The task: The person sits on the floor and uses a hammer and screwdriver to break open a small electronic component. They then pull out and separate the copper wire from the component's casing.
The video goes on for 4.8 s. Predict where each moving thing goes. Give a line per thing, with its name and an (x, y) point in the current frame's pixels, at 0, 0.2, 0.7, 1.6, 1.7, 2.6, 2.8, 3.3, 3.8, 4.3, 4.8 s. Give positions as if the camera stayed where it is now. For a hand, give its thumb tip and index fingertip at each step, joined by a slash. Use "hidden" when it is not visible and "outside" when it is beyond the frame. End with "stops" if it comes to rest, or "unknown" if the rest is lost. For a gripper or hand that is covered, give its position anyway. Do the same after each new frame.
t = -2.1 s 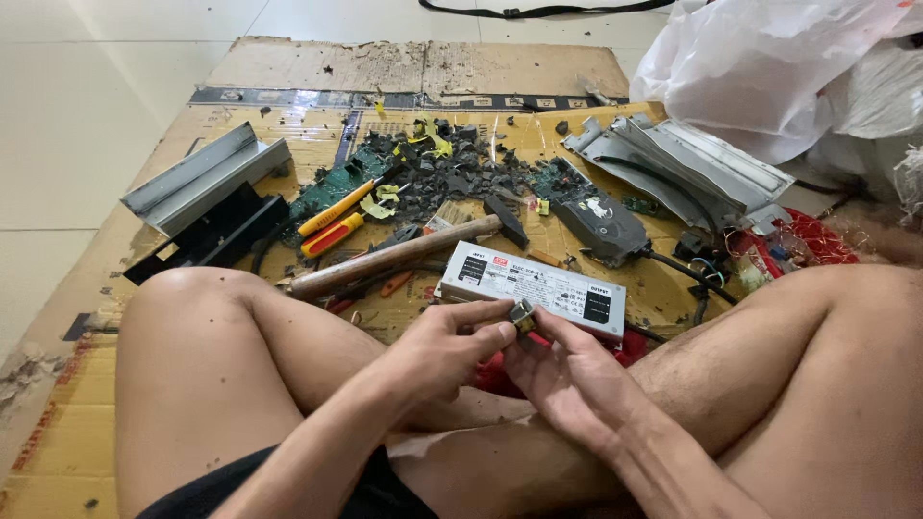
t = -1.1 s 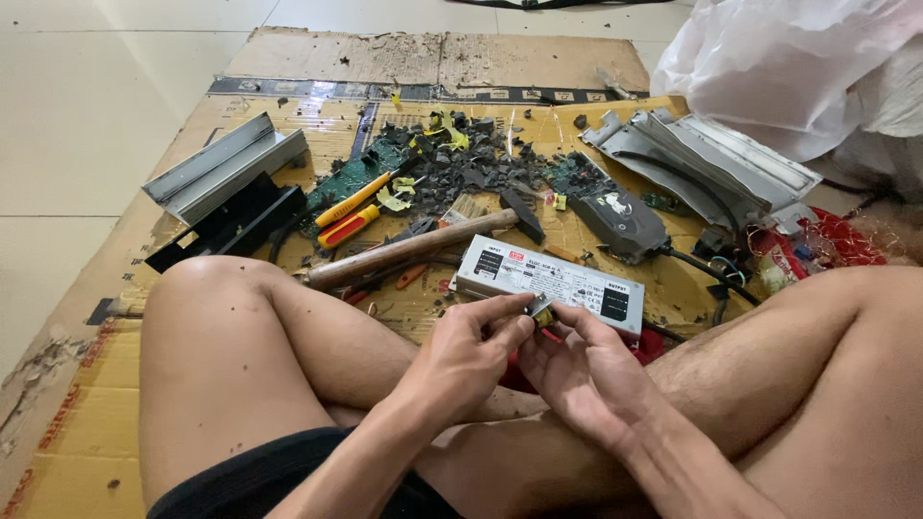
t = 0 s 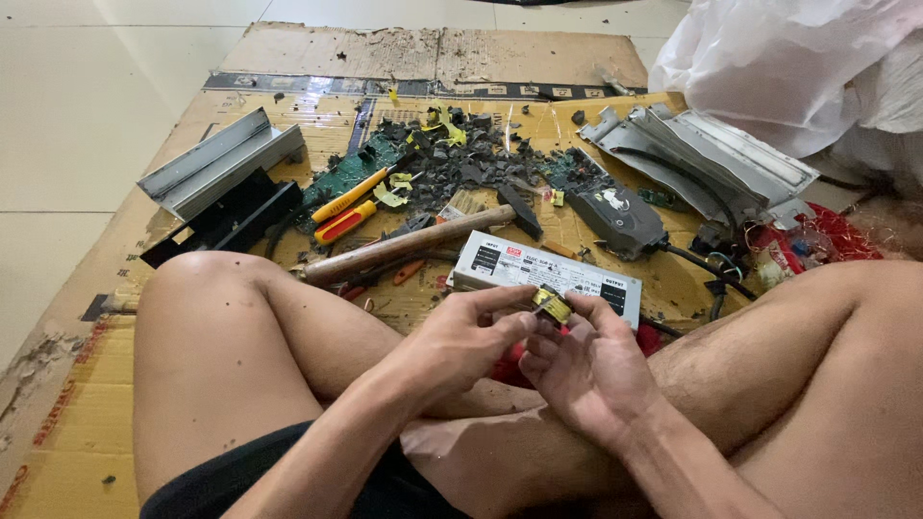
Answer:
small yellow-taped copper coil component: (551, 304) (549, 305) (546, 305) (550, 306) (549, 302) (558, 308) (558, 309) (555, 312) (546, 322) (560, 317) (565, 322)
left hand: (530, 319)/(537, 294) (534, 320)/(537, 290) (529, 314)/(536, 288) (526, 318)/(538, 294) (526, 320)/(538, 292) (539, 322)/(555, 290) (529, 322)/(551, 298) (529, 318)/(547, 298) (496, 280)/(511, 264) (536, 317)/(561, 295) (528, 326)/(552, 306)
right hand: (564, 296)/(544, 300) (562, 294)/(541, 300) (556, 295)/(540, 301) (565, 297)/(546, 303) (567, 282)/(550, 308) (571, 301)/(549, 317) (570, 297)/(563, 326) (568, 297)/(562, 335) (558, 304)/(556, 343) (570, 303)/(574, 340) (569, 305)/(580, 348)

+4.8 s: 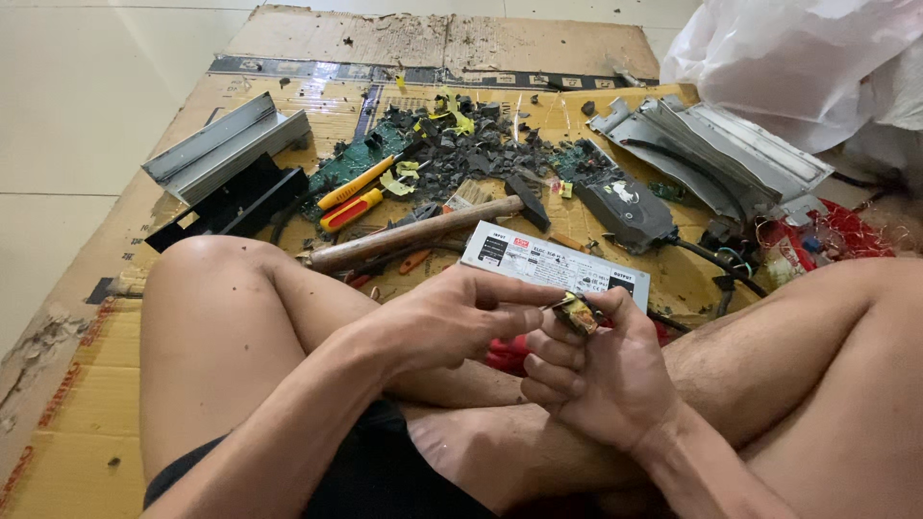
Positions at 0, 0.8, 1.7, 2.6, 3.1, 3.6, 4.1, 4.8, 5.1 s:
small yellow-taped copper coil component: (577, 314) (556, 296) (553, 300) (553, 300) (553, 298) (553, 300) (555, 309) (535, 320) (547, 317)
yellow-handled knife: hidden (541, 289) hidden (540, 301) (537, 300) (536, 300) (517, 296) (493, 290) (432, 374)
left hand: (540, 317)/(564, 298) (534, 299)/(553, 284) (534, 290)/(544, 263) (526, 314)/(543, 286) (520, 314)/(541, 288) (520, 314)/(545, 288) (474, 271)/(487, 250) (510, 310)/(508, 327) (519, 301)/(512, 312)
right hand: (581, 297)/(591, 340) (567, 281)/(543, 287) (563, 287)/(551, 273) (567, 283)/(548, 269) (565, 285)/(551, 270) (565, 284)/(549, 265) (561, 293)/(541, 294) (532, 298)/(522, 282) (553, 298)/(538, 311)

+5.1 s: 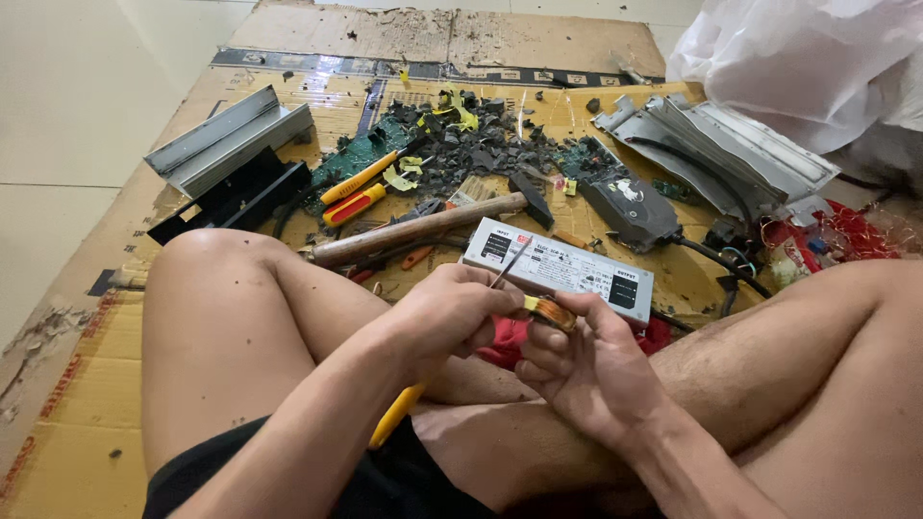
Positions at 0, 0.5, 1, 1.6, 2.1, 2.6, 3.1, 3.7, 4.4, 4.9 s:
small yellow-taped copper coil component: (549, 313) (538, 306) (542, 316) (587, 301) (567, 314) (566, 316) (549, 258) (567, 253) stops
yellow-handled knife: (433, 369) (438, 361) (429, 372) (415, 367) (514, 274) (452, 387) (477, 332) (477, 334) (465, 333) (467, 322)
left hand: (521, 297)/(513, 308) (514, 294)/(503, 305) (498, 291)/(485, 298) (457, 300)/(468, 291) (549, 302)/(541, 321) (548, 299)/(530, 313) (555, 264)/(542, 266) (504, 298)/(503, 301) (488, 272)/(491, 298) (492, 275)/(493, 290)
right hand: (555, 295)/(540, 307) (545, 282)/(513, 287) (546, 294)/(545, 312) (604, 280)/(593, 311) (574, 278)/(544, 304) (576, 284)/(534, 305) (545, 261)/(551, 245) (560, 259)/(563, 236) (608, 255)/(605, 253) (606, 251)/(602, 248)

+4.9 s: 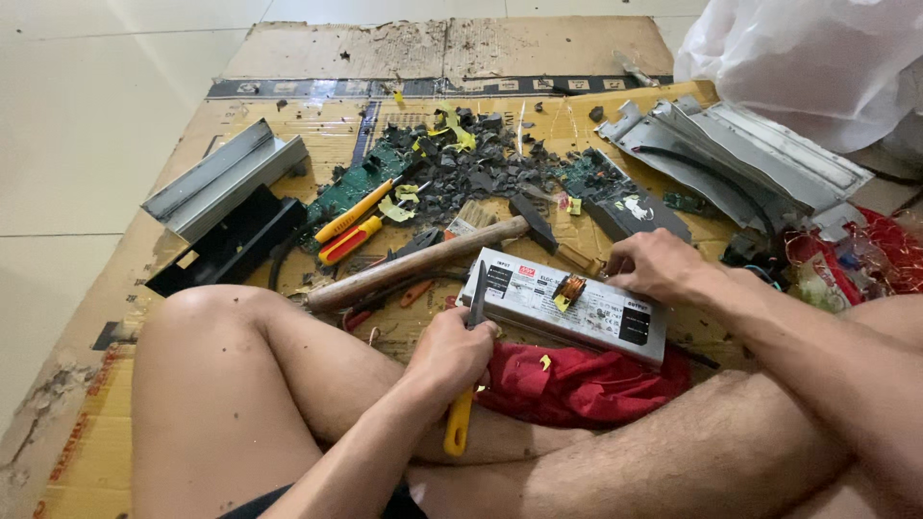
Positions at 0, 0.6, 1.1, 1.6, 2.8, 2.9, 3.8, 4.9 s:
yellow-handled knife: (466, 378) (465, 397) (425, 410) (425, 416) (430, 413) (429, 412) (427, 430) (399, 367)
wooden-handled screwdriver: (580, 259) (646, 226) (599, 255) (598, 256) (593, 268) (598, 265) (588, 264) (593, 239)
wooden-handled hammer: (433, 259) (433, 259) (433, 259) (433, 259) (433, 259) (433, 259) (433, 259) (467, 221)
left hand: (490, 326)/(492, 340) (497, 328)/(496, 344) (486, 330)/(488, 346) (482, 326)/(485, 342) (485, 327)/(488, 340) (486, 328)/(489, 342) (509, 352)/(498, 361) (482, 251)/(457, 273)
right hand: (615, 282)/(611, 278) (604, 244)/(614, 236) (579, 281)/(595, 271) (581, 277)/(598, 267) (580, 285)/(601, 279) (578, 285)/(600, 279) (565, 282)/(588, 282) (571, 268)/(587, 272)

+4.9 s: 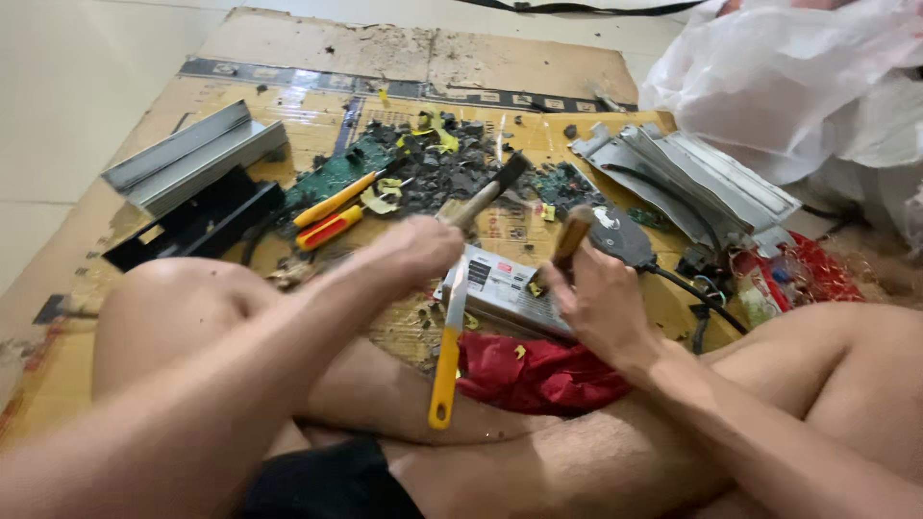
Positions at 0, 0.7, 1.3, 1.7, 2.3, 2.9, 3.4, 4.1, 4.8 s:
small yellow-taped copper coil component: (539, 284) (527, 290) (529, 300) (526, 297) (530, 296) (530, 295) (533, 292) (538, 282) (541, 282)
wooden-handled screwdriver: (568, 242) (559, 255) (562, 262) (561, 263) (563, 264) (563, 261) (556, 261) (540, 277) (519, 298)
wooden-handled hammer: (454, 219) (468, 272) (498, 278) (484, 286) (477, 277) (482, 265) (449, 210) (401, 283) (401, 283)
left hand: (466, 248)/(439, 269) (459, 315)/(449, 370) (478, 346)/(445, 390) (463, 336)/(445, 390) (455, 337)/(450, 360) (455, 307)/(449, 362) (436, 258)/(436, 290) (519, 281)/(496, 288) (509, 308)/(503, 318)
right hand: (546, 269)/(560, 273) (534, 280)/(555, 277) (537, 288)/(553, 282) (540, 289)/(554, 288) (535, 285)/(557, 288) (535, 283)/(559, 288) (537, 284)/(552, 282) (534, 286)/(525, 262) (541, 266)/(539, 269)

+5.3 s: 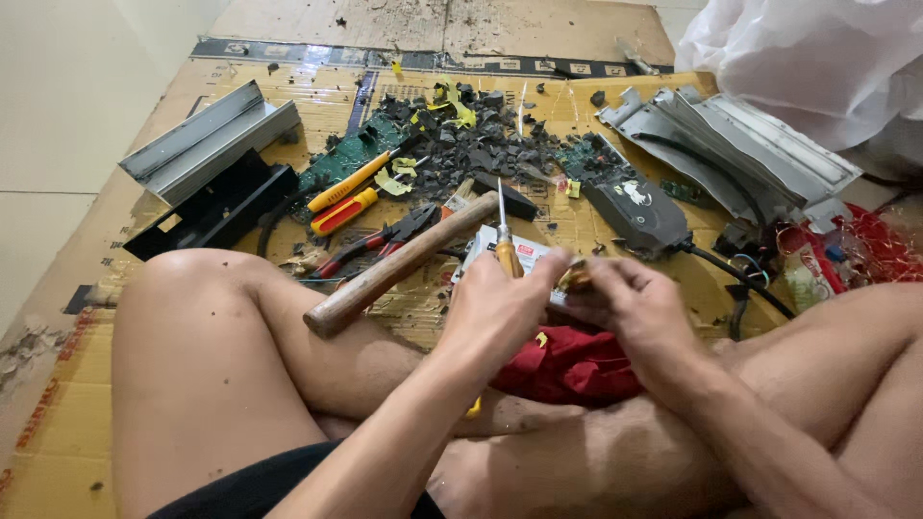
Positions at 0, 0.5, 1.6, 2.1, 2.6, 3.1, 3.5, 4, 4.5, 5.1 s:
small yellow-taped copper coil component: (574, 275) (573, 282) (580, 270) (587, 268) (584, 272) (596, 270) (621, 268) (646, 262) (580, 278) (552, 286)
wooden-handled screwdriver: (506, 251) (486, 263) (495, 252) (514, 244) (495, 248) (477, 282) (540, 304) (500, 262) (503, 186) (503, 248)
left hand: (565, 257)/(527, 290) (536, 277)/(523, 285) (562, 270)/(542, 269) (564, 280)/(539, 283) (554, 281)/(541, 275) (464, 310)/(466, 299) (512, 313)/(516, 316) (502, 299)/(499, 300) (560, 230)/(531, 236) (533, 284)/(518, 287)
right hand: (588, 258)/(577, 262) (591, 269)/(572, 279) (593, 268)/(577, 281) (612, 260)/(593, 264) (602, 266)/(587, 274) (617, 258)/(598, 274) (639, 261)/(626, 275) (666, 258)/(652, 274) (590, 273)/(591, 272) (553, 288)/(561, 286)

